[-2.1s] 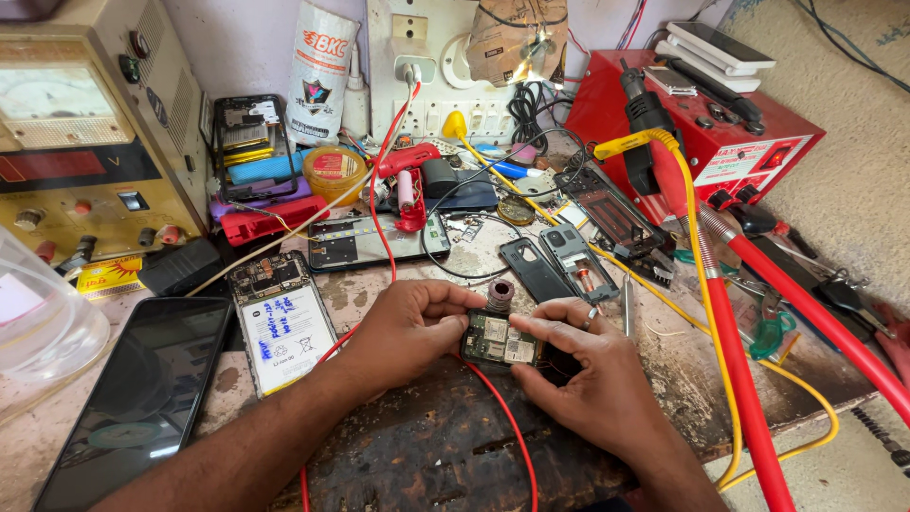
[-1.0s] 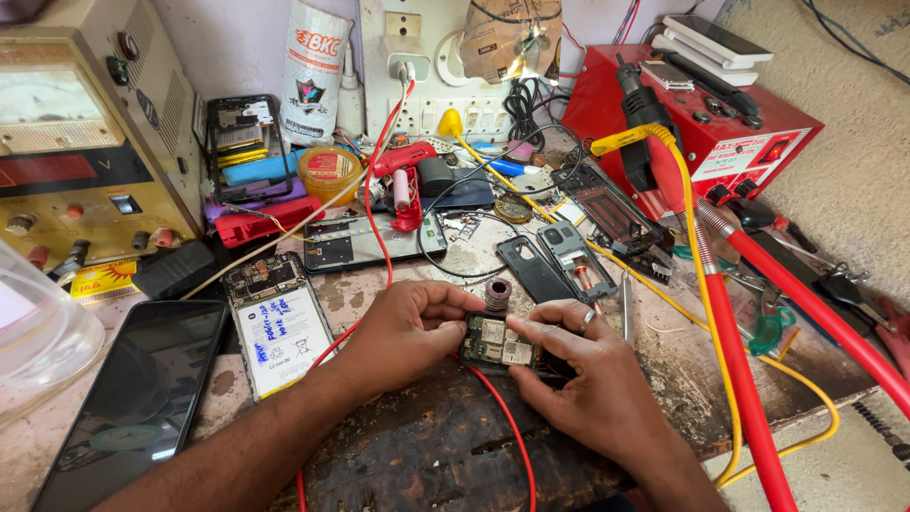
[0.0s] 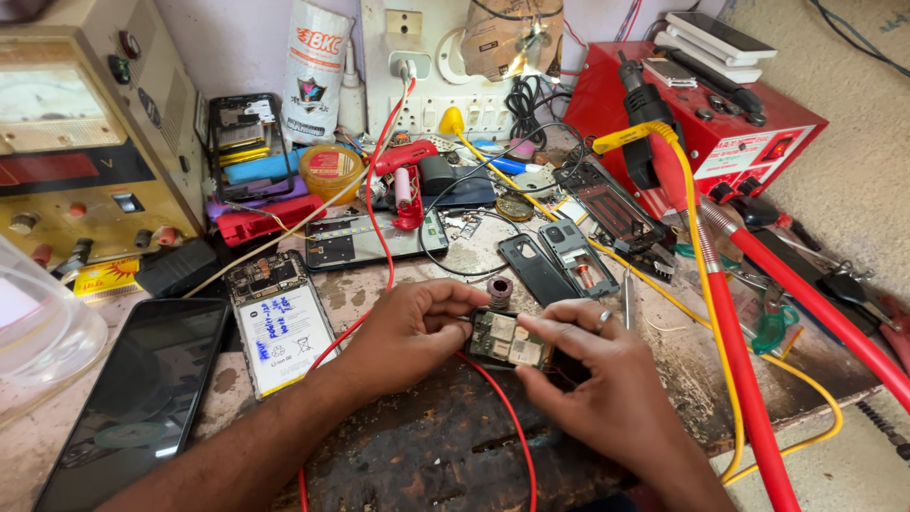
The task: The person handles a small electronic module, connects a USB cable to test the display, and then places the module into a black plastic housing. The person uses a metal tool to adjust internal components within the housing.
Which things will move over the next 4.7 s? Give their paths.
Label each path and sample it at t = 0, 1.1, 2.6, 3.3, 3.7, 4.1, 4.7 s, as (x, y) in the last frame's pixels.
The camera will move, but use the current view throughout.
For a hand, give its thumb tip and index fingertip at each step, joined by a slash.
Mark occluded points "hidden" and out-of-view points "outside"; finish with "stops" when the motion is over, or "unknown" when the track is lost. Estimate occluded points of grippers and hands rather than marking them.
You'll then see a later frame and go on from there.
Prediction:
small green circuit board module: (509, 340) (508, 345) (532, 337) (543, 304) (538, 283) (553, 315) (550, 317)
black plastic phone housing: (552, 360) (552, 365) (558, 353) (569, 323) (565, 296) (572, 310) (572, 317)
left hand: (463, 329)/(484, 306) (462, 336)/(488, 311) (482, 330)/(501, 301) (484, 287)/(505, 249) (474, 276)/(492, 230) (466, 296)/(483, 246) (458, 293)/(476, 242)
right hand: (523, 374)/(521, 318) (524, 383)/(520, 328) (555, 376)/(560, 318) (564, 346)/(582, 290) (574, 331)/(589, 278) (638, 303)/(638, 307) (640, 301)/(629, 311)

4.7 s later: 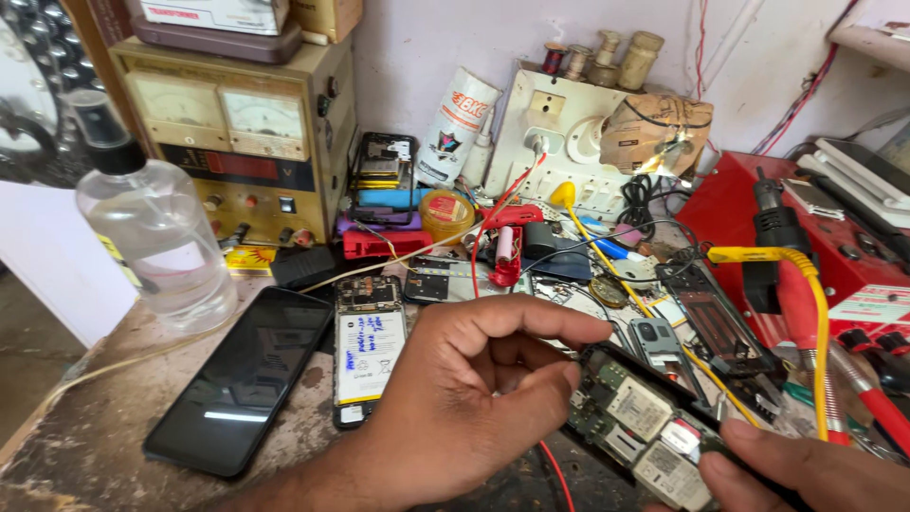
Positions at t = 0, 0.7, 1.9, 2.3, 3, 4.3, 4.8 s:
small green circuit board module: (643, 431) (637, 429) (637, 415) (625, 418) (623, 422) (569, 388) (568, 391)
black plastic phone housing: (668, 441) (663, 437) (669, 441) (656, 441) (654, 443) (593, 408) (593, 406)
left hand: (573, 385)/(603, 341) (576, 382)/(606, 336) (574, 389)/(609, 355) (571, 389)/(607, 358) (574, 397)/(613, 361) (572, 403)/(559, 344) (571, 404)/(573, 351)
right hand: (747, 447)/(728, 452) (747, 455)/(735, 462) (664, 469)/(703, 423) (648, 470)/(677, 425) (639, 469)/(674, 433) (578, 441)/(611, 384) (581, 442)/(614, 376)

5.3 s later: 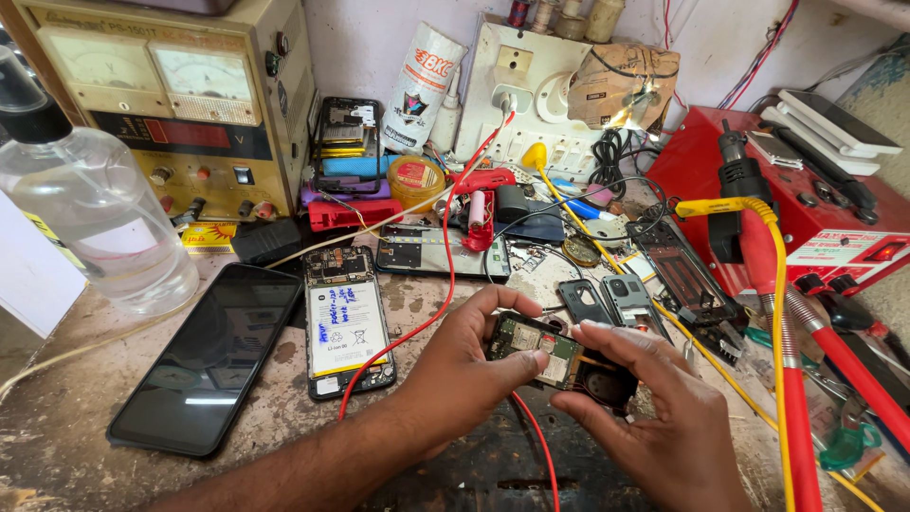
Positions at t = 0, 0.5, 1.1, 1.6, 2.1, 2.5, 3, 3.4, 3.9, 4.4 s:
small green circuit board module: (537, 351) (540, 355) (532, 350) (536, 360) (544, 371) (546, 370) (536, 343) (543, 338) (542, 336) (552, 349)
black plastic phone housing: (563, 363) (564, 365) (561, 353) (567, 357) (577, 367) (576, 366) (568, 327) (555, 317) (547, 316) (556, 322)
left hand: (543, 360)/(539, 313) (552, 359)/(555, 327) (546, 346)/(543, 317) (555, 369)/(566, 338) (563, 383)/(575, 349) (560, 379)/(572, 349) (547, 350)/(555, 318) (534, 340)/(535, 318) (533, 344)/(539, 323) (535, 350)/(545, 330)
right hand: (561, 404)/(588, 326) (566, 401)/(584, 335) (595, 410)/(628, 318) (639, 386)/(639, 308) (635, 368)/(625, 326) (616, 372)/(621, 326) (568, 358)/(570, 337) (561, 326)/(550, 309) (553, 324)/(541, 313) (550, 336)/(556, 316)

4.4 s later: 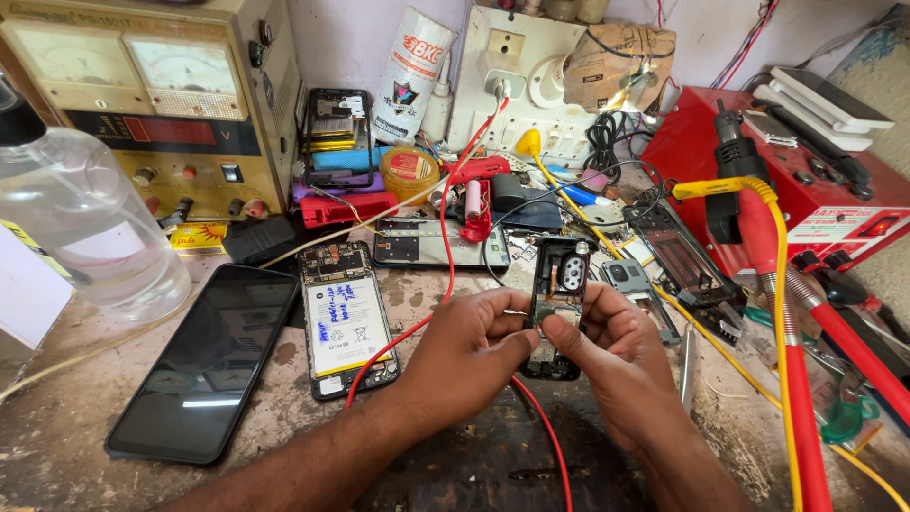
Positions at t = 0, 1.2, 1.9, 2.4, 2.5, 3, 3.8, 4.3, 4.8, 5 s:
small green circuit board module: (553, 336) (530, 323) (533, 325) (539, 331) (541, 330) (548, 333) (532, 328) (533, 333) (534, 332) (539, 339)
black plastic phone housing: (556, 309) (520, 300) (519, 305) (525, 310) (526, 310) (534, 314) (517, 307) (518, 310) (519, 312) (523, 317)
metal tweezers: (694, 459) (694, 459) (694, 459) (694, 459) (694, 459) (694, 459) hidden hidden (675, 341) (647, 373)
left hand: (536, 338)/(544, 317) (540, 317)/(542, 297) (547, 321)/(547, 306) (555, 323)/(558, 315) (556, 324)/(558, 316) (563, 327)/(562, 323) (536, 315)/(537, 308) (538, 322)/(542, 304) stops
right hand: (550, 323)/(555, 302) (561, 316)/(555, 308) (561, 315)/(555, 294) (570, 312)/(562, 301) (572, 312)/(563, 305) (583, 312)/(572, 317) (664, 418)/(642, 381) (630, 373)/(628, 326) (637, 343)/(640, 331) (597, 356)/(619, 349)

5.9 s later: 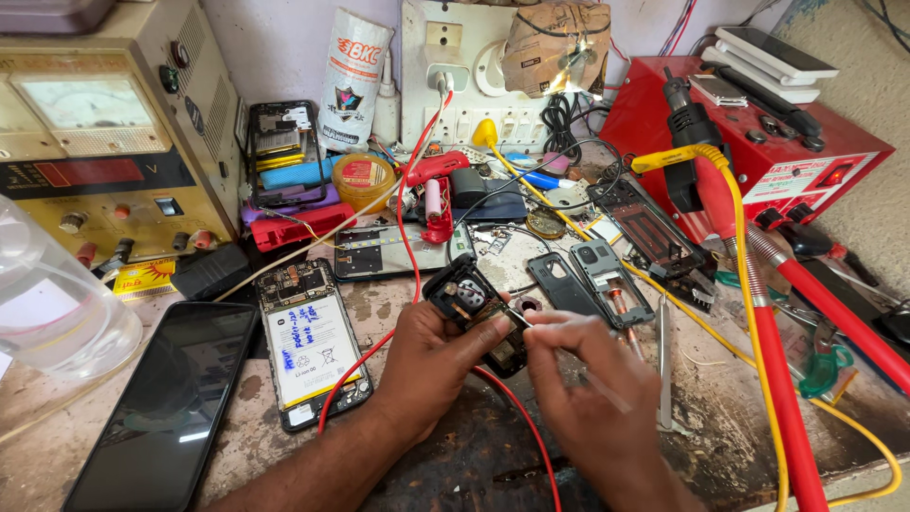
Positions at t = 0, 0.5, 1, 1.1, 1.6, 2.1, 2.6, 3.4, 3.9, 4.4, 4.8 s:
small green circuit board module: (496, 334) (493, 337) (495, 333) (495, 333) (505, 341) (515, 350) (520, 346) (509, 348) (504, 344) (511, 338) (529, 328)
black plastic phone housing: (479, 316) (476, 319) (477, 311) (475, 312) (489, 321) (497, 331) (499, 329) (489, 327) (485, 322) (491, 317) (520, 308)
metal tweezers: (572, 364) (550, 381) (618, 354) (611, 354) (585, 369) (589, 372) (619, 360) (599, 392) (543, 409) (627, 379) (614, 368)
left hand: (504, 325)/(510, 309) (503, 326)/(509, 319) (498, 316)/(501, 302) (495, 314)/(498, 298) (514, 337)/(514, 310) (520, 344)/(524, 331) (515, 337)/(521, 304) (512, 334)/(516, 304) (512, 336)/(520, 313) (507, 325)/(503, 296) (519, 342)/(516, 310)
right hand: (531, 336)/(541, 329) (519, 350)/(530, 343) (575, 331)/(561, 318) (576, 330)/(556, 312) (532, 339)/(530, 316) (536, 340)/(531, 325) (572, 341)/(570, 313) (544, 352)/(561, 344) (524, 366)/(529, 361) (573, 334)/(559, 313) (545, 340)/(538, 324)

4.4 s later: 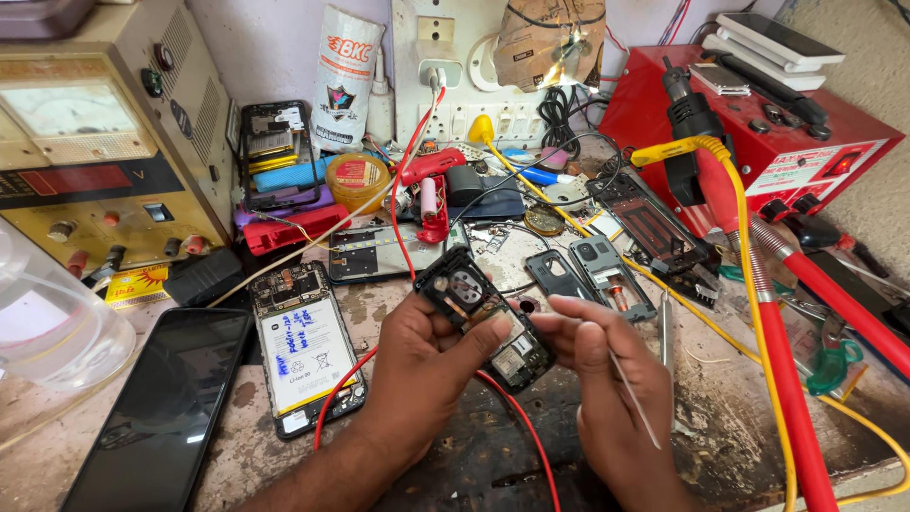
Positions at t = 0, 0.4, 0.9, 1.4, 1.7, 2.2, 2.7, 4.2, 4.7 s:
small green circuit board module: (506, 340) (525, 329) (518, 338) (558, 321) (567, 326) (579, 321) (485, 300) (504, 342) (505, 347)
black plastic phone housing: (485, 319) (515, 309) (512, 318) (569, 298) (581, 306) (590, 304) (513, 293) (527, 335) (525, 342)
metal tweezers: (626, 381) (613, 369) (600, 379) (616, 362) (622, 369) (636, 366) (596, 389) (533, 420) (582, 391)
left hand: (501, 327)/(497, 296) (514, 344)/(510, 311) (510, 349)/(513, 309) (524, 363)/(528, 349) (520, 360)/(529, 347) (533, 364)/(532, 338) (462, 299)/(462, 280) (493, 338)/(507, 321) (496, 337)/(509, 322)
right hand: (570, 335)/(556, 312) (542, 341)/(534, 324) (524, 360)/(521, 333) (547, 344)/(546, 321) (545, 348)/(541, 326) (558, 342)/(552, 323) (550, 365)/(531, 338) (513, 374)/(511, 362) (529, 359)/(542, 351)

